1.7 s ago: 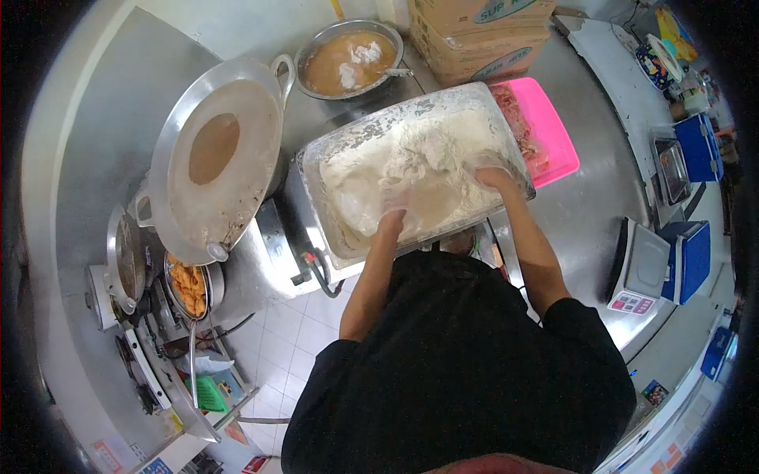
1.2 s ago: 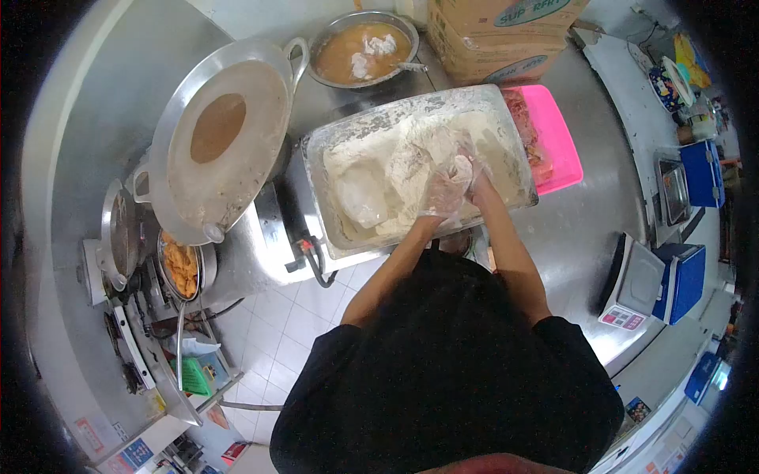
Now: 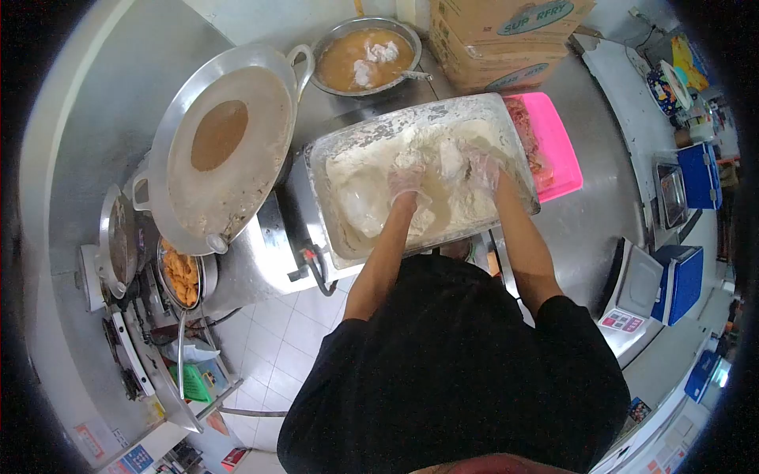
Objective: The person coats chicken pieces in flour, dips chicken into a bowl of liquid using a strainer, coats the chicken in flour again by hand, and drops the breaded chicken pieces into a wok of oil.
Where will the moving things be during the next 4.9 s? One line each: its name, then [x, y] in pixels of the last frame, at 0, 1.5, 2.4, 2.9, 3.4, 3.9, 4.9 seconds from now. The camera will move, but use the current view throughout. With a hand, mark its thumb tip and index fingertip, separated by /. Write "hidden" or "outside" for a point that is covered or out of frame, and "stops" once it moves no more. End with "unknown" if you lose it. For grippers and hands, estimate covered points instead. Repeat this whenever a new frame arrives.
handful of floured chicken: [451, 159] [479, 148] [419, 45] [370, 44] [378, 50] [378, 50] [369, 63]
left hand: [425, 167]/[420, 165] [438, 179]/[433, 179] [450, 190]/[442, 174] [437, 195]/[439, 174] [433, 189]/[432, 176] [437, 192]/[435, 180] [439, 186]/[439, 189]
right hand: [455, 156]/[453, 151] [474, 152]/[475, 143] [406, 30]/[408, 30] [354, 49]/[361, 45] [396, 64]/[414, 69] [396, 76]/[398, 83] [401, 69]/[417, 74]

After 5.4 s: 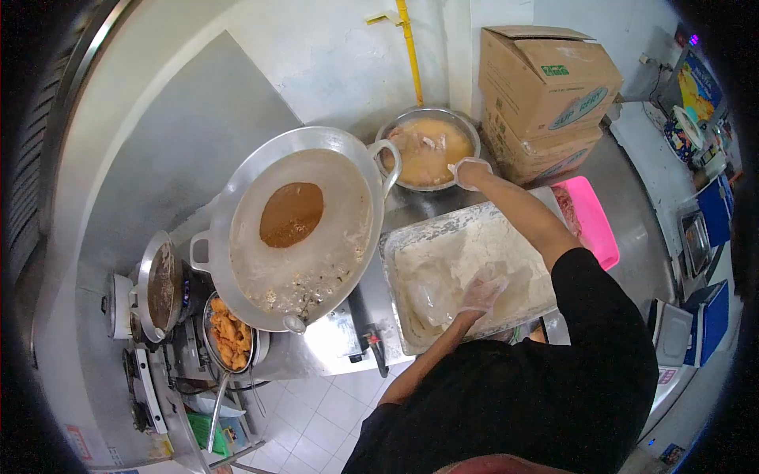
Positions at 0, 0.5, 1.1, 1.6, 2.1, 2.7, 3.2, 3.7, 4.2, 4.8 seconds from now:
metal skimmer strainer: [446, 167] [452, 158] [447, 161] [446, 148] [442, 165] [442, 167] [449, 153] [433, 157] [444, 154] [451, 159]
bunch of raw chicken pieces: hidden hidden hidden hidden hidden hidden [425, 131] [420, 146] [434, 145] [439, 147]
right hand: [455, 177]/[464, 174] [466, 159]/[478, 154] [453, 159]/[467, 162] [470, 146]/[472, 140] [451, 165]/[461, 166] [452, 165]/[463, 169] [460, 155]/[477, 158] [470, 165]/[485, 170] [487, 183]/[502, 192] [488, 186]/[502, 198]

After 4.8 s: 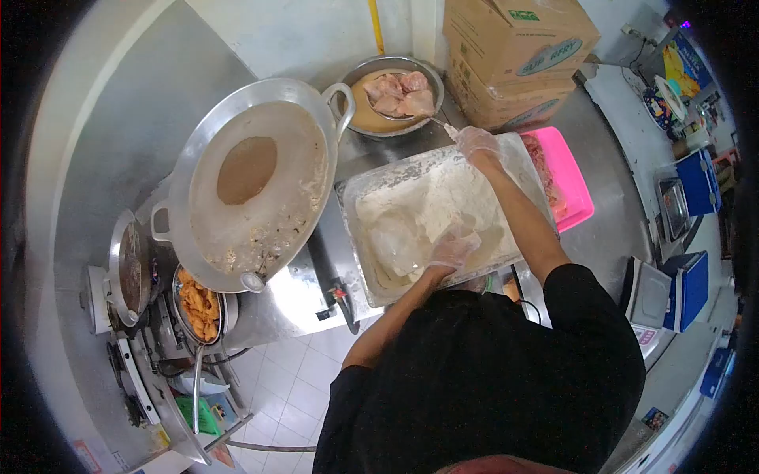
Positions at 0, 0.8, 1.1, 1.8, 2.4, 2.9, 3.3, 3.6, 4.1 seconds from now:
metal skimmer strainer: [412, 103] [411, 103] [440, 118] [494, 180] [512, 170] [468, 71] [369, 74] [386, 80] [380, 71]
bunch of raw chicken pieces: [400, 94] [400, 95] [435, 110] [481, 206] [485, 200] stops
left hand: [475, 243]/[473, 234] [474, 241]/[471, 235] [466, 231]/[458, 218] [480, 202]/[444, 187] [475, 200]/[447, 188] [471, 203]/[460, 201] [470, 203]/[450, 195] [465, 202]/[449, 195] [472, 205]/[457, 197]
right hand: [451, 129]/[466, 142] [454, 132]/[468, 143] [513, 171]/[519, 163] [555, 238]/[561, 226] [559, 248]/[557, 231] [537, 146]/[533, 148] [420, 70]/[427, 70] [432, 71]/[441, 68] [442, 73]/[441, 71]

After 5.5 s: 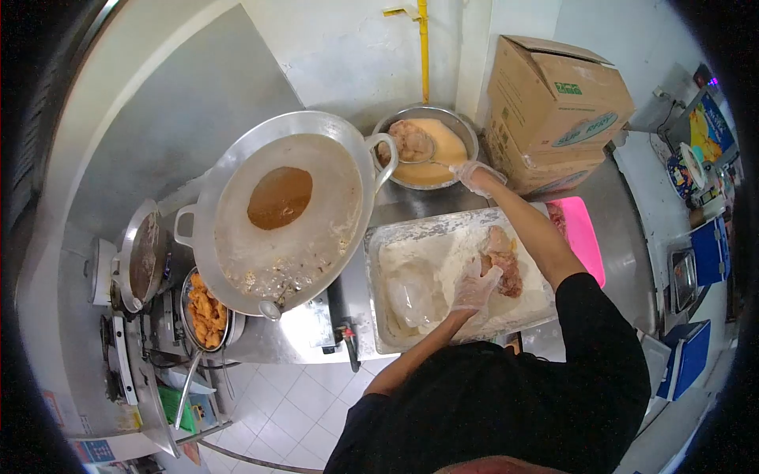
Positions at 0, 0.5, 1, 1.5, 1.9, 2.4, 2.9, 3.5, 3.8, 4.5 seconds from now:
metal skimmer strainer: [415, 147] [440, 161] [448, 161] [446, 161] [446, 161] [447, 161] [468, 162] [533, 238] [546, 178] [412, 131]
bunch of raw chicken pieces: [407, 141] [427, 152] [433, 149] [432, 150] [432, 150] [435, 151] [450, 146] [493, 259] stops
left hand: [499, 272]/[483, 260] [502, 277]/[492, 265] [507, 282]/[494, 266] [507, 282]/[494, 269] [505, 280]/[485, 260] [507, 281]/[491, 266] [493, 270]/[487, 265] [489, 281]/[481, 271] [484, 270]/[475, 260] [470, 261]/[470, 259]
right hand: [452, 168]/[461, 175] [484, 198]/[490, 202] [482, 204]/[486, 208] [482, 204]/[493, 206] [486, 204]/[490, 199] [485, 205]/[491, 203] [522, 229]/[524, 220] [576, 304]/[578, 297] [573, 269]/[573, 260] [472, 143]/[472, 137]

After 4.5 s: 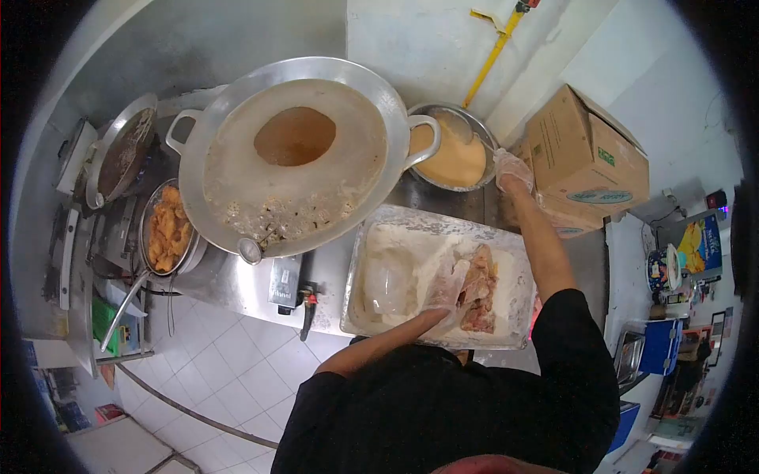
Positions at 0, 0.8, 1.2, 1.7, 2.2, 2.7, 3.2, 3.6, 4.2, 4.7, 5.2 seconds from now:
metal skimmer strainer: [457, 128] [434, 144] [445, 139] [452, 151] [491, 195] [509, 183] [444, 152] [454, 166] stops
clear plastic bag: [388, 284] [388, 284] [388, 284] [388, 284] [388, 284] [388, 284] [388, 284] [388, 284] [376, 290] [437, 264] [457, 284]
raw chicken piece: hidden [415, 137] [438, 140] [441, 153] [473, 200] [475, 288] [475, 288] [475, 288] [475, 288] hidden hidden
left hand: [463, 269]/[461, 268] [462, 273]/[458, 265] [463, 277]/[454, 263] [461, 278]/[455, 270] [448, 268]/[442, 260] [448, 275]/[439, 261] [458, 262]/[443, 242] [465, 300]/[459, 271] [402, 274]/[387, 258] [427, 272]/[431, 268] [457, 272]/[471, 273]
right hand: [502, 163]/[503, 158] [467, 182]/[470, 190] [487, 200]/[490, 201] [491, 216]/[492, 213] [529, 282]/[529, 276] [528, 286]/[529, 281] [495, 196]/[497, 196] [501, 307]/[502, 302] [394, 289]/[393, 278] [466, 268]/[461, 257] [486, 285]/[489, 273]

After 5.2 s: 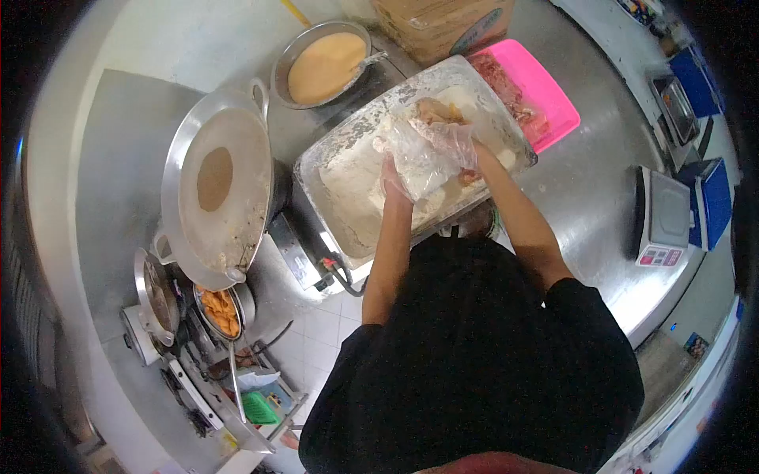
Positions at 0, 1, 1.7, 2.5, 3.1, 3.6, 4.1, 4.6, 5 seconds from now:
clear plastic bag: [421, 154] [432, 159] [426, 142] [433, 126] [424, 135] [430, 131] [434, 121] [428, 111] [422, 106]
left hand: [388, 150]/[407, 138] [384, 149]/[386, 146] [384, 153]/[375, 143] [408, 104]/[419, 99] [400, 121]/[410, 114] [382, 117]/[397, 107] [413, 138]/[418, 129] [418, 134]/[410, 125] [411, 138]/[401, 130]
right hand: [436, 134]/[433, 121] [457, 131]/[444, 140] [474, 125]/[473, 120] [458, 144]/[461, 126] [460, 133]/[465, 126] [473, 139]/[473, 117] [469, 140]/[473, 123] [472, 120]/[473, 105] [479, 125]/[479, 103]

